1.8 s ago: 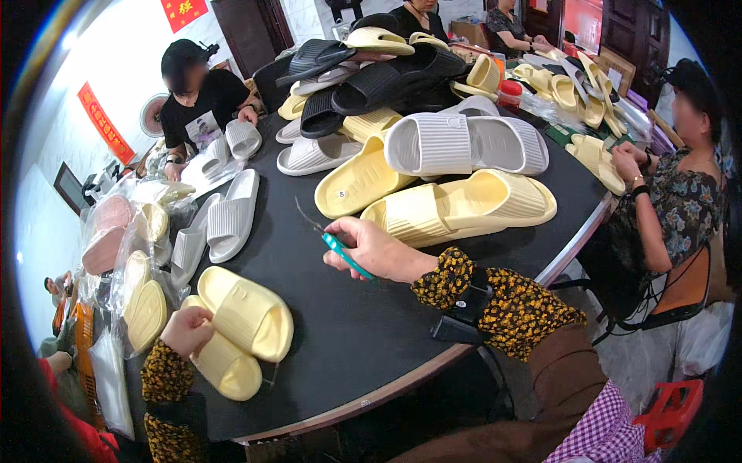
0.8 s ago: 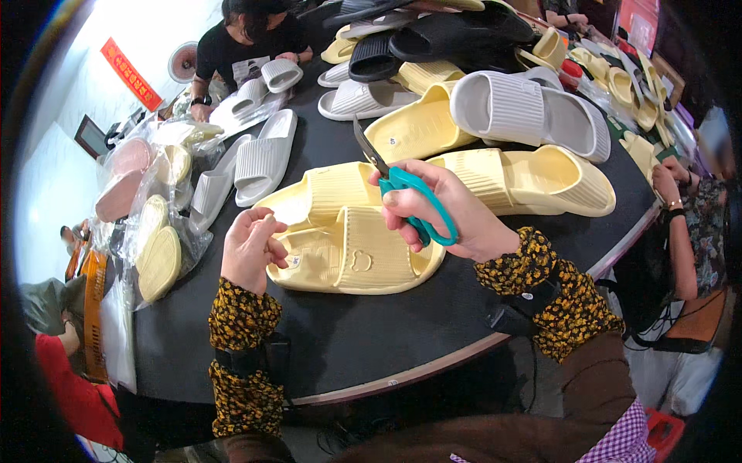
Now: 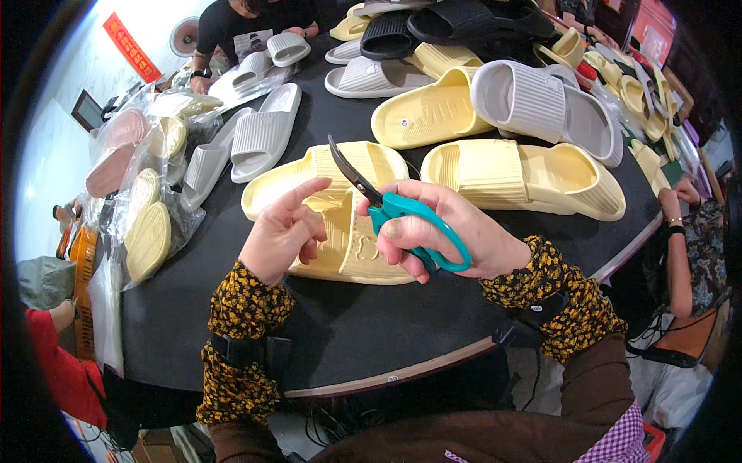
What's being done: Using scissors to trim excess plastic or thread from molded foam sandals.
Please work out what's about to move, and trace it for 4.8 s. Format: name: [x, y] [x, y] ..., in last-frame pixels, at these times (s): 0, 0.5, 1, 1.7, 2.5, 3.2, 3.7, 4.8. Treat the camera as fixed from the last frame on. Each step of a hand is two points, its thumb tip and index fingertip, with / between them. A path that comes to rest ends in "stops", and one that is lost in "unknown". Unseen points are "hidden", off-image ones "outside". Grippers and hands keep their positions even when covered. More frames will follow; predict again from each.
teal-handled scissors: [383, 206] [381, 213] [359, 254] [361, 246] [365, 240] [385, 208] [393, 208] [410, 166]
thin strand of excess plastic: hidden hidden hidden hidden [305, 201] [172, 293] hidden hidden
left hand: [315, 222]/[323, 186] [310, 215]/[312, 219] [274, 191]/[283, 204] [275, 196]/[285, 211] [272, 194]/[282, 205] [133, 338]/[148, 336] [222, 412]/[229, 416] [287, 207]/[283, 195]
right hand: [389, 229]/[363, 215] [387, 235]/[362, 226] [366, 269]/[346, 275] [370, 267]/[346, 272] [374, 253]/[359, 265] [394, 210]/[374, 220] [401, 209]/[376, 219] [409, 178]/[398, 181]

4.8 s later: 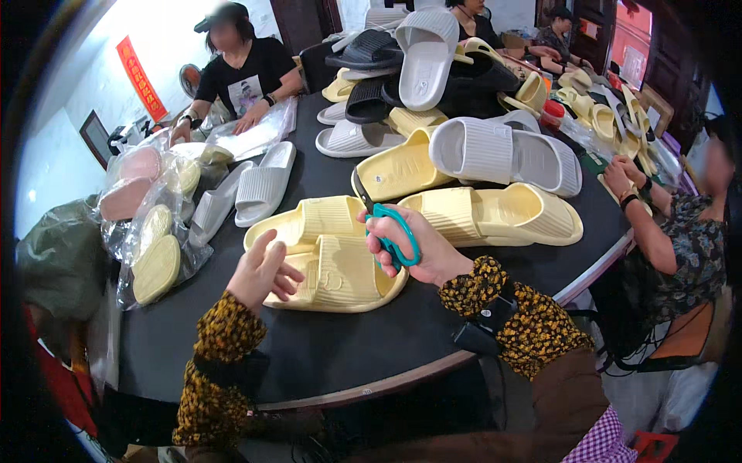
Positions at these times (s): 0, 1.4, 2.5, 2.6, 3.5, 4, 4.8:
teal-handled scissors: [374, 212] [354, 250] [359, 242] [360, 240] [365, 218] [372, 214] [381, 212]
yellow foam sandal: [336, 275] [296, 240] [305, 243] [306, 242] [322, 263] [327, 260] [327, 268]
yellow foam sandal: [313, 220] [247, 208] [255, 199] [256, 199] [291, 194] [296, 190] [300, 194]
left hand: [281, 245]/[278, 238] [263, 230]/[252, 208] [275, 240]/[257, 211] [277, 240]/[259, 211] [305, 257]/[296, 218] [308, 257]/[300, 217] [312, 261]/[311, 228]
right hand: [373, 221]/[366, 225] [362, 271]/[356, 245] [363, 262]/[361, 233] [363, 260]/[362, 230] [372, 242]/[368, 209] [376, 237]/[376, 201] [379, 232]/[378, 199]

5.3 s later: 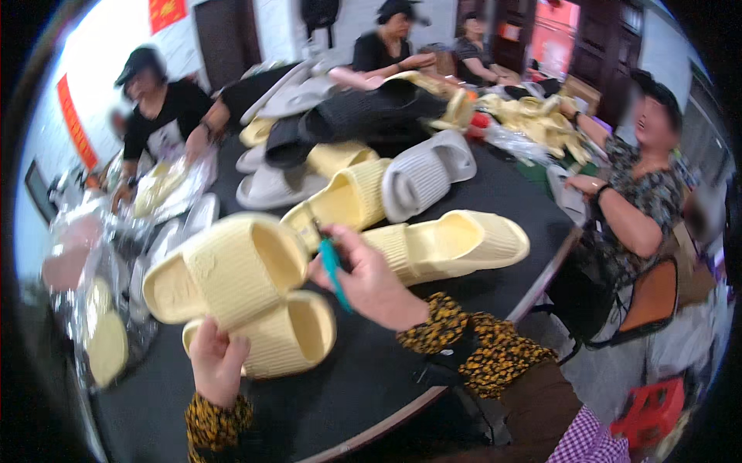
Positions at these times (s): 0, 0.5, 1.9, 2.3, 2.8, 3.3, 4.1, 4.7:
teal-handled scissors: [327, 252] [325, 228] [350, 242] [341, 256] [322, 271] [449, 171] [402, 198] [380, 197]
yellow foam sandal: [269, 338] [277, 359] [235, 378] [246, 391] [248, 379] [317, 270] [435, 189] [435, 189]
yellow foam sandal: [226, 272] [256, 264] [309, 297] [306, 320] [286, 328] [353, 201] [469, 151] [469, 151]
left hand: [241, 340]/[233, 308] [236, 334]/[227, 300] [234, 418]/[197, 362] [227, 427]/[200, 369] [228, 423]/[201, 367] [282, 324]/[263, 256] [361, 316]/[371, 249] [376, 284]/[383, 254]
right hand: [317, 269]/[322, 233] [316, 249]/[323, 214] [353, 270]/[340, 245] [351, 282]/[330, 262] [321, 297]/[313, 281] [435, 170]/[429, 165] [393, 214]/[388, 188] [372, 213]/[369, 186]

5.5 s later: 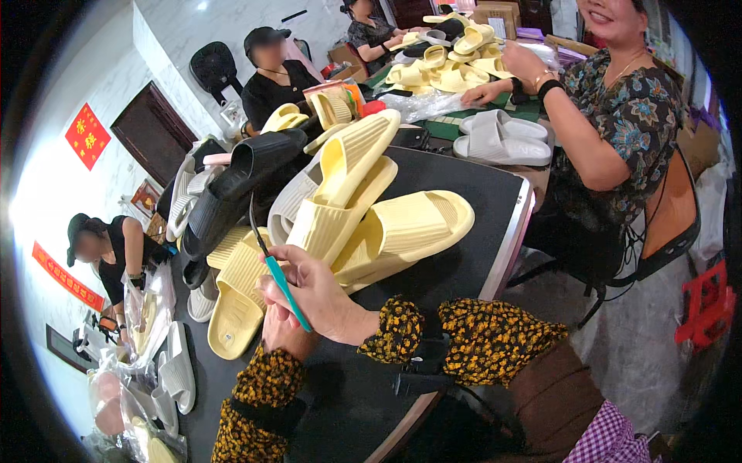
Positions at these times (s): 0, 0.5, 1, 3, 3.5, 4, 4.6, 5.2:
teal-handled scissors: [272, 264] [276, 275] [290, 284] [221, 453] [222, 411] [230, 391] [233, 401] [232, 393]
left hand: [322, 315]/[319, 282] [201, 457]/[184, 435] outside unknown
right hand: [261, 281]/[262, 258] [269, 295]/[266, 273] [286, 303]/[282, 279] outside/[217, 449] [228, 426]/[219, 407] [231, 406]/[230, 391] [233, 412]/[233, 399] [234, 410]/[236, 394]

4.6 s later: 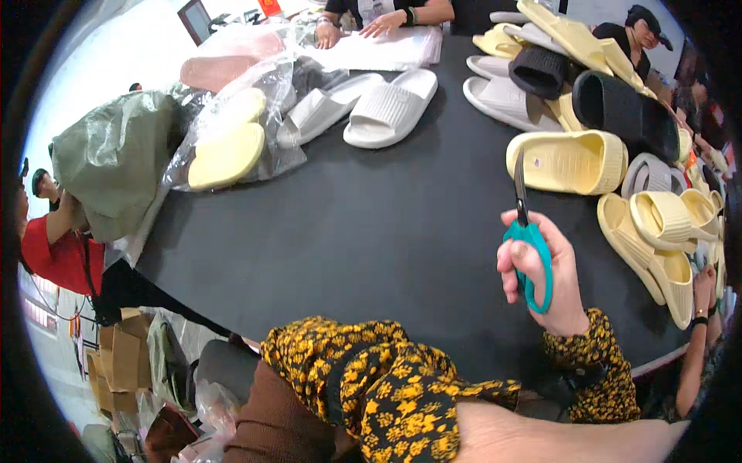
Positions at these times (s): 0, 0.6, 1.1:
teal-handled scissors: [524, 228] [525, 218] [541, 213]
left hand: outside [639, 415]/[628, 413] [519, 149]/[520, 147]
right hand: [518, 240]/[508, 219] [516, 237]/[510, 218] [534, 225]/[522, 214]

